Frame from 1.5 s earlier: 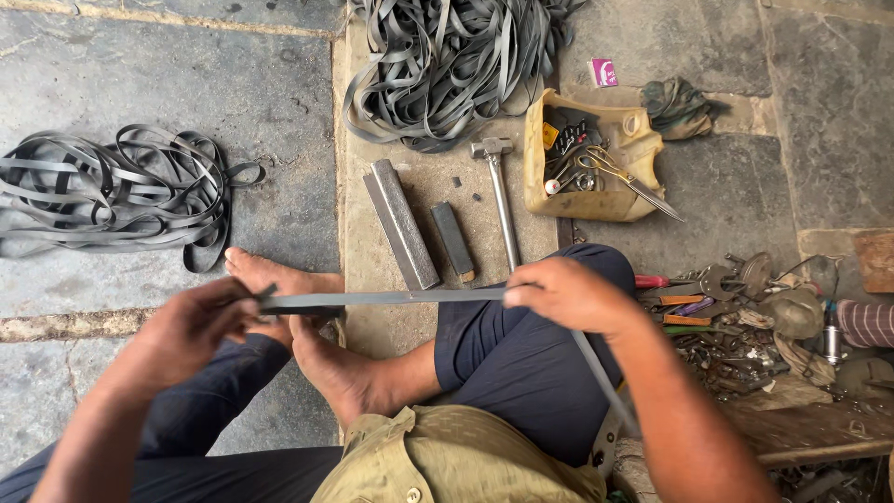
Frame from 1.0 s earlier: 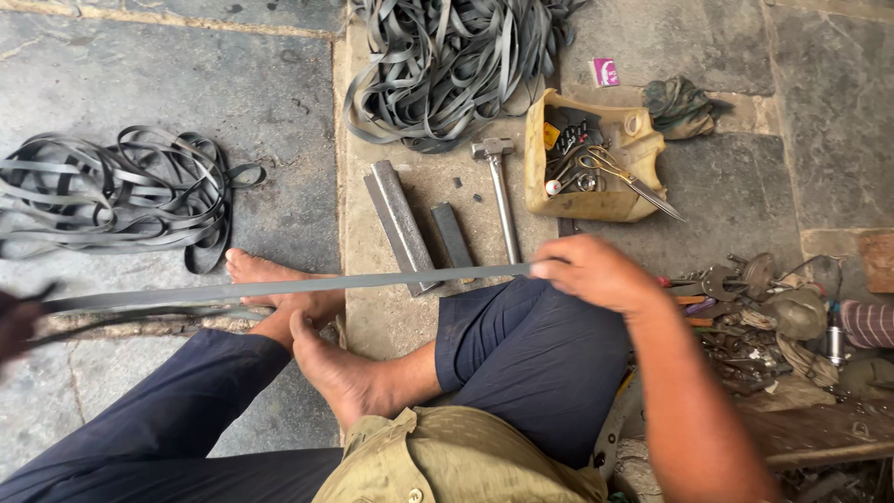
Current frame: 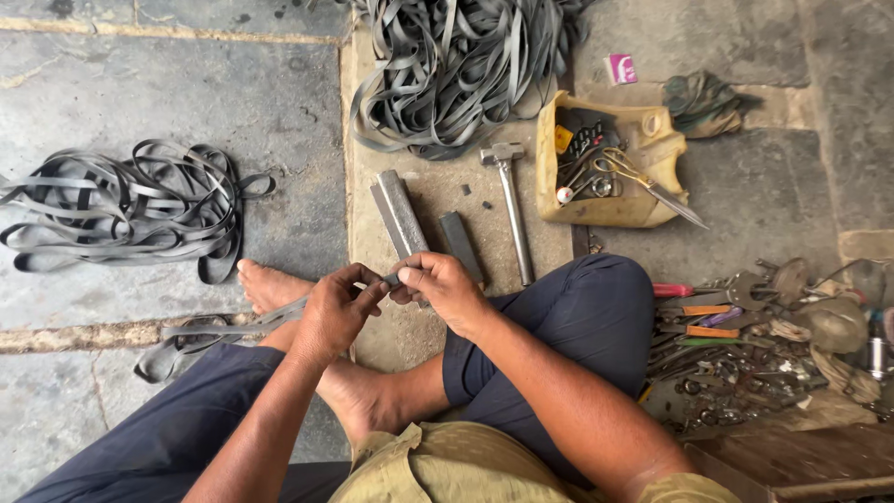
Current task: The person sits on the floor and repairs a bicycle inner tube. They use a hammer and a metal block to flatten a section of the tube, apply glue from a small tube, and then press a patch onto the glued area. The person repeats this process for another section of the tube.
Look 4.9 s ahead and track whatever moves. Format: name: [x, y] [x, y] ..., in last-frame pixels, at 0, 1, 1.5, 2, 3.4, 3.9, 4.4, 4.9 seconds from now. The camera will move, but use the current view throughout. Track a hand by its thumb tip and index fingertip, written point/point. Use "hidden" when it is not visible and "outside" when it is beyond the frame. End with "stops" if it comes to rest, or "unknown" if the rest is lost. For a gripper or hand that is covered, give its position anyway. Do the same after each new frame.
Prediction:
long grey rubber strip: [223, 330] [225, 328] [226, 329] [227, 329] [239, 323] [239, 322] [250, 320] [307, 258]
left hand: [385, 289]/[378, 286] [385, 283]/[384, 294] [389, 281]/[386, 294] [390, 282]/[383, 295] [399, 276]/[400, 280] [394, 277]/[395, 282] [375, 293]/[359, 259] [25, 340]/[28, 331]
right hand: [406, 272]/[396, 274] [407, 276]/[394, 282] [408, 273]/[395, 278] [410, 271]/[397, 280] [416, 263]/[409, 271] [417, 262]/[405, 270] [426, 252]/[424, 252] [601, 166]/[613, 164]

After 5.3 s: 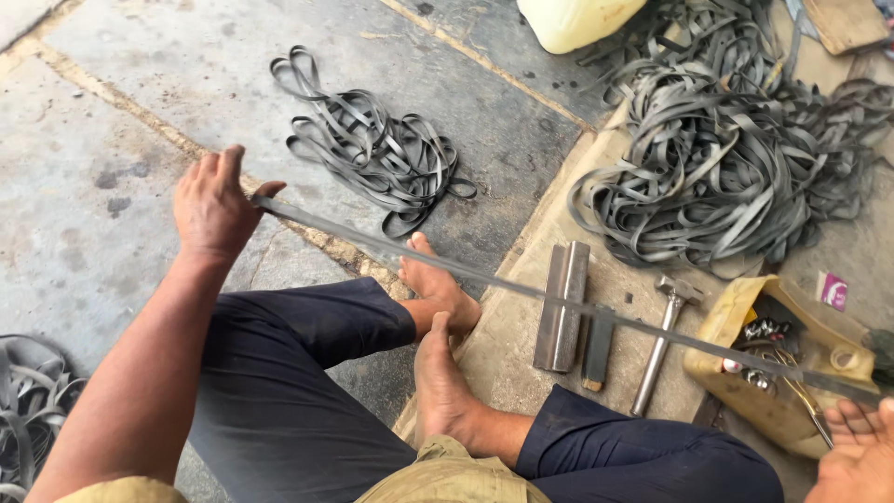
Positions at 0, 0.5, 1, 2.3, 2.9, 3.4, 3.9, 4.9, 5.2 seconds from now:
long grey rubber strip: [538, 293] [441, 281] [371, 265] [439, 311] [438, 307] [438, 308] [427, 305] [441, 308] [443, 309]
left hand: [280, 187]/[236, 157] [271, 207]/[247, 185] [308, 231]/[306, 217] [535, 360]/[545, 375] [541, 356]/[552, 373] [539, 360]/[546, 374] [525, 350]/[530, 359] [518, 350]/[534, 335] [521, 345]/[535, 326]
right hand: [883, 413]/[877, 404] [789, 353]/[792, 356] [477, 343]/[481, 337] [547, 349]/[548, 352] [579, 332]/[552, 344] [553, 342]/[554, 350] [582, 321]/[613, 309] [614, 348]/[594, 320] [611, 349]/[584, 321]

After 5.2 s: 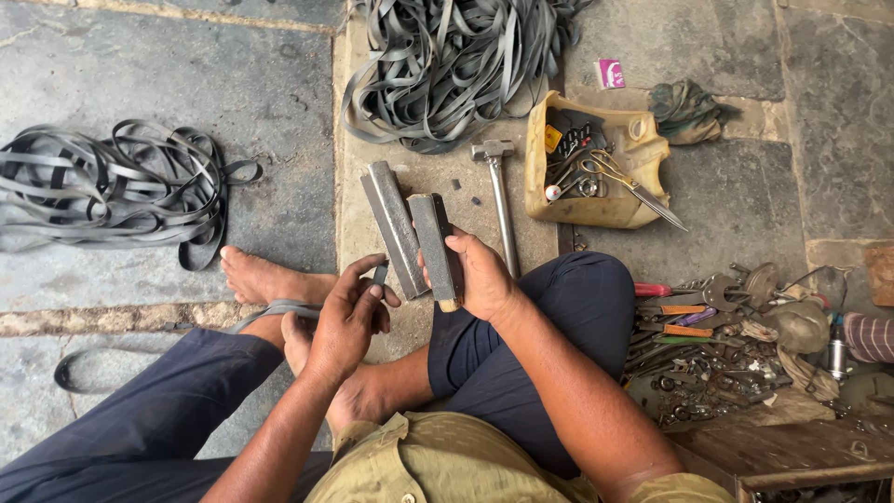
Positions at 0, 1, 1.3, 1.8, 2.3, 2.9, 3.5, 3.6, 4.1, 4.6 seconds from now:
dark sandpaper-wrapped wooden block: [436, 251] [427, 249] [406, 326] [413, 282] [429, 255] [418, 298] [415, 282] [434, 246] [435, 256] [425, 287]
left hand: [378, 290]/[383, 263] [404, 300]/[409, 282] [391, 300]/[396, 285] [395, 307]/[400, 289] [406, 313]/[415, 293] [387, 316]/[395, 289] [395, 309]/[398, 291] [399, 311]/[403, 293] [389, 307]/[394, 290] [379, 307]/[386, 289]
right hand: [453, 240]/[421, 230] [427, 226]/[451, 185] [406, 282]/[425, 229] [409, 255]/[429, 205] [428, 240]/[449, 197] [417, 275]/[433, 222] [411, 261]/[430, 212] [424, 236]/[448, 189] [426, 249]/[448, 203] [422, 267]/[443, 216]

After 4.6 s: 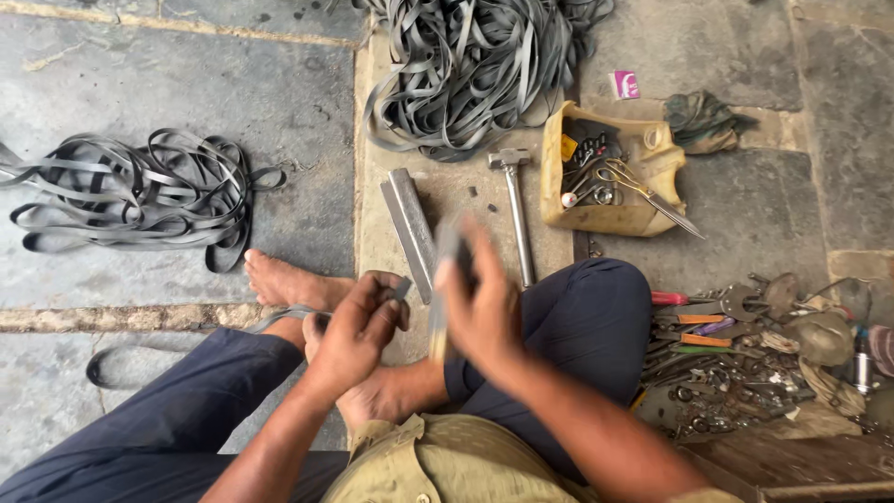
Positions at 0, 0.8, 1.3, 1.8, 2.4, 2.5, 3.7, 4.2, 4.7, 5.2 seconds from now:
dark sandpaper-wrapped wooden block: [446, 289] [452, 254] [455, 259] [455, 263] [449, 296] [446, 295] [451, 302] [445, 326] [461, 260] [463, 264]
left hand: [397, 311]/[404, 294] [419, 327]/[427, 303] [409, 321]/[415, 298] [401, 318]/[408, 299] [381, 317]/[387, 278] [382, 315]/[387, 275] [399, 315]/[411, 307] [399, 314]/[405, 303] [418, 314]/[426, 304] [415, 317]/[425, 302]
right hand: [441, 271]/[462, 222] [447, 241]/[468, 200] [446, 254]/[469, 212] [444, 258]/[468, 212] [457, 274]/[459, 232] [459, 286]/[445, 250] [445, 300]/[444, 252] [431, 312]/[454, 251] [450, 244]/[477, 201] [456, 255]/[481, 213]

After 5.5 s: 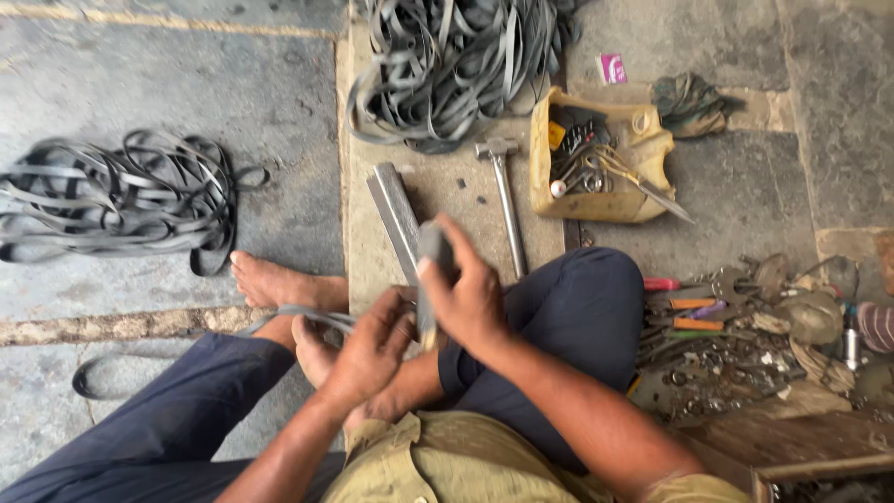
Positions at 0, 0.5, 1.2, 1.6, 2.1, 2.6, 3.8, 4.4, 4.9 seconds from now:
long grey rubber strip: [286, 310] [285, 311] [281, 310] [282, 312] [283, 310] [284, 309] [284, 311] [350, 245] [296, 202]
dark sandpaper-wrapped wooden block: [432, 284] [438, 266] [412, 350] [416, 333] [411, 361] [416, 334] [430, 320] [447, 216] [451, 215]
left hand: [410, 320]/[419, 299] [417, 323]/[427, 302] [388, 312]/[399, 295] [389, 309]/[400, 289] [392, 310]/[400, 295] [400, 308]/[407, 294] [389, 309]/[401, 287] [345, 262]/[346, 235] [294, 218]/[290, 184]
right hand: [424, 264]/[444, 215] [438, 248]/[460, 208] [420, 308]/[436, 251] [423, 288]/[438, 234] [413, 317]/[427, 259] [413, 294]/[429, 235] [417, 280]/[441, 220] [434, 231]/[446, 176] [414, 230]/[425, 208]

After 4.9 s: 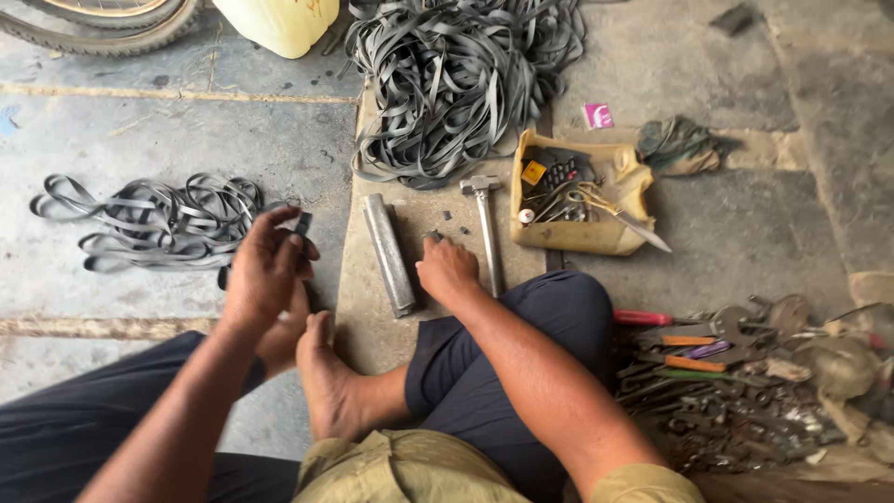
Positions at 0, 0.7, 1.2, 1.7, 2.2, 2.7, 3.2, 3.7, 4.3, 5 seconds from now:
long grey rubber strip: [302, 226] [381, 241] [282, 319] [286, 325] [266, 257] [298, 294] stops
yellow and red glue tube: [527, 217] [527, 217] [527, 217] [527, 217] [553, 232] [563, 227] [469, 236] [424, 243] stops
left hand: [298, 239]/[299, 212] [370, 252]/[372, 215] [409, 287]/[411, 293] [418, 293]/[417, 307] [345, 245]/[350, 245] [394, 279]/[394, 290] [406, 277]/[404, 280] stops
right hand: [418, 263]/[430, 244] [423, 246]/[414, 253] [414, 277]/[421, 285] [430, 275]/[440, 283] [560, 201]/[573, 201] [562, 217]/[574, 202] [483, 236]/[486, 226] [438, 250]/[447, 231] stops

